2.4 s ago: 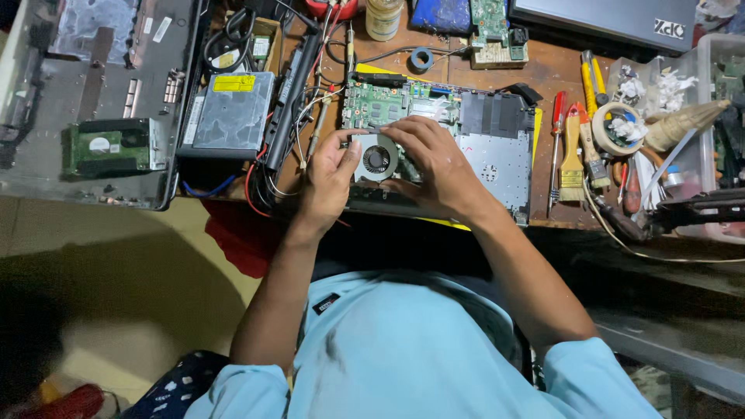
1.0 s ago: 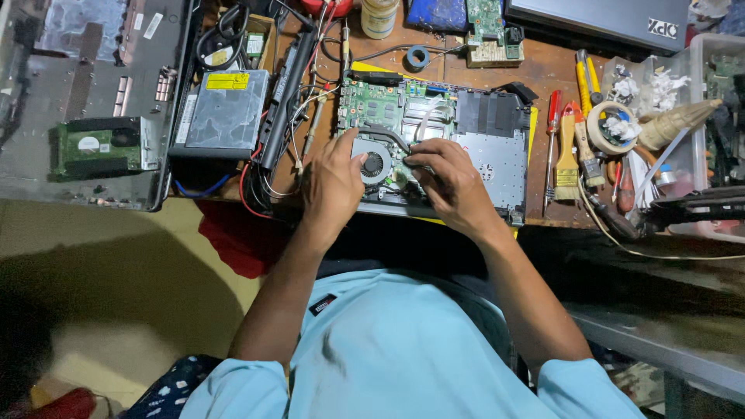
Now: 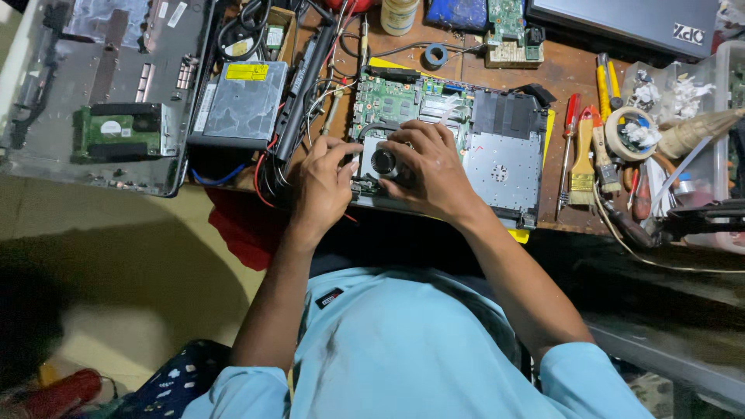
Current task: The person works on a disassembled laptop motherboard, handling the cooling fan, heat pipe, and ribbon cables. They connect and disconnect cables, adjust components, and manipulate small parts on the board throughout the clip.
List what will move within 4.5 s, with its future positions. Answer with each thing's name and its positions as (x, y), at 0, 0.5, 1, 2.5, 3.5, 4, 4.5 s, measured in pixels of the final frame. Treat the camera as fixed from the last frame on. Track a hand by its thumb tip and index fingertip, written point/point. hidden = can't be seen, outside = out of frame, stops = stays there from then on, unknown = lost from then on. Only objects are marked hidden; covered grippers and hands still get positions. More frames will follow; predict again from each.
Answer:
left hand: (353, 162)/(360, 147) (356, 165)/(352, 142) (358, 163)/(353, 141) (365, 163)/(357, 165) (349, 167)/(358, 160) (355, 167)/(359, 160) (355, 162)/(349, 142)

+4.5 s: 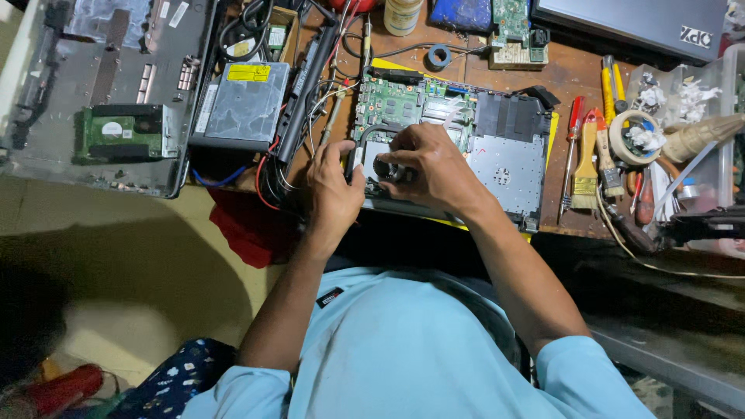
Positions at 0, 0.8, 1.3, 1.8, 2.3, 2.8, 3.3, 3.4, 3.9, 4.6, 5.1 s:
left hand: (357, 165)/(351, 145) (349, 167)/(353, 153) (347, 168)/(353, 154) (369, 181)/(358, 162) (368, 178)/(360, 165) (368, 176)/(362, 164) (365, 175)/(361, 163) (368, 175)/(359, 161) (354, 162)/(348, 147) (351, 176)/(346, 151) (351, 179)/(348, 156)
right hand: (383, 187)/(379, 161) (384, 187)/(383, 161) (383, 186)/(384, 161) (395, 187)/(401, 148) (407, 166)/(401, 151) (406, 162)/(400, 150) (390, 185)/(398, 149) (383, 188)/(393, 147) (375, 182)/(382, 145) stops

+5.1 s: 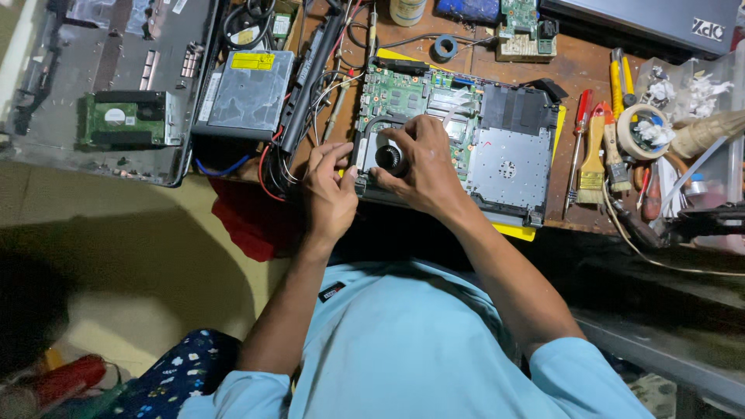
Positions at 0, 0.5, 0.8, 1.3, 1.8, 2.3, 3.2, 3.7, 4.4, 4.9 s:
left hand: (354, 170)/(352, 147) (354, 163)/(350, 139) (368, 160)/(370, 134) (393, 170)/(392, 148) (402, 165)/(399, 149) (400, 149)/(405, 139) (407, 145)/(401, 145) stops
right hand: (375, 173)/(384, 138) (375, 168)/(381, 134) (394, 167)/(389, 145) (445, 148)/(437, 135) (476, 143)/(473, 134) (476, 142)/(473, 136) (457, 143)/(456, 136) (415, 143)/(421, 146) (418, 150)/(420, 143) (414, 148)/(416, 149)

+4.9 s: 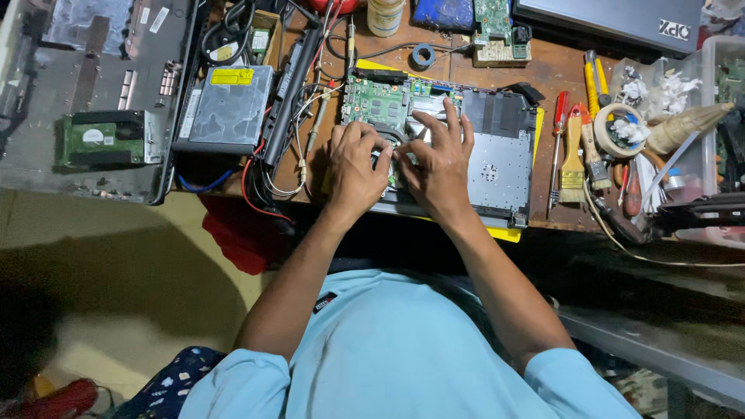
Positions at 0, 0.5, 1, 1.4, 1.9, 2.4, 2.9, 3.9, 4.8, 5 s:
right hand: (397, 155)/(399, 156) (408, 159)/(402, 153) (457, 147)/(451, 141) (471, 146)/(468, 141) (469, 148)/(466, 145) (469, 149)/(467, 148) (453, 150)/(450, 147) (394, 148)/(401, 150) stops

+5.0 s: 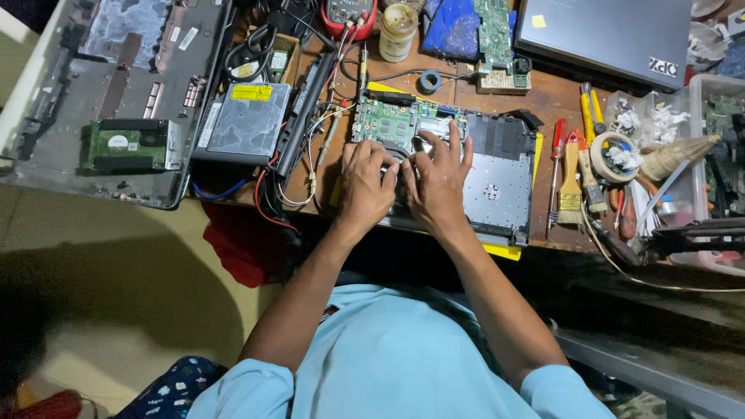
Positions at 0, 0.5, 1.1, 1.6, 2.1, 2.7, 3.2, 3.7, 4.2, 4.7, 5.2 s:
left hand: (396, 166)/(393, 165) (393, 168)/(390, 167) (394, 167)/(393, 168) (394, 168)/(393, 167) (385, 167)/(392, 159) (393, 197)/(388, 190) (395, 193)/(388, 196) (399, 188)/(381, 168) (396, 171)/(382, 149) (401, 107)/(405, 92) (376, 102)/(402, 95)
right hand: (405, 163)/(413, 167) (405, 167)/(408, 170) (412, 162)/(419, 165) (403, 162)/(414, 164) (469, 165)/(471, 172) (471, 172)/(478, 177) stops

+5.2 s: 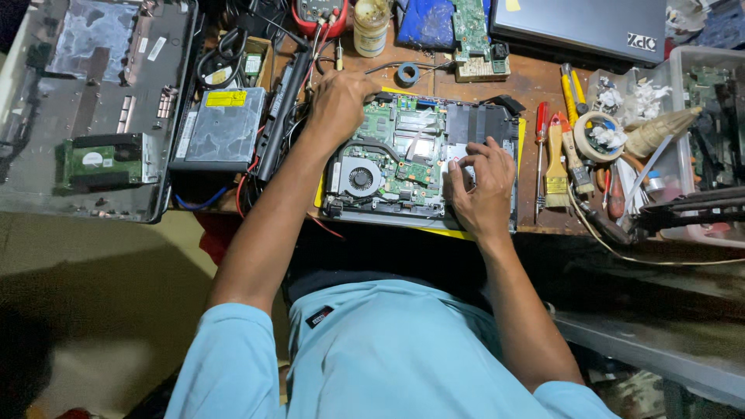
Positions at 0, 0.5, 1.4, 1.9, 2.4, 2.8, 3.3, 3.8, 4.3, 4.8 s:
left hand: (354, 98)/(380, 89) (360, 99)/(379, 93) (358, 102)/(369, 83) (344, 107)/(355, 90) (358, 101)/(367, 95) (357, 100)/(365, 97) (348, 96)/(353, 96) (349, 97)/(355, 97) (342, 100)/(351, 82) (333, 109)/(339, 94)
right hand: (453, 166)/(461, 166) (451, 166)/(460, 167) (449, 165)/(460, 169) (450, 165)/(460, 170) (410, 124)/(413, 118) (388, 105)/(388, 104) (387, 105)/(387, 102) (387, 101)/(387, 104) (389, 118)/(381, 104) (376, 141)/(373, 127)

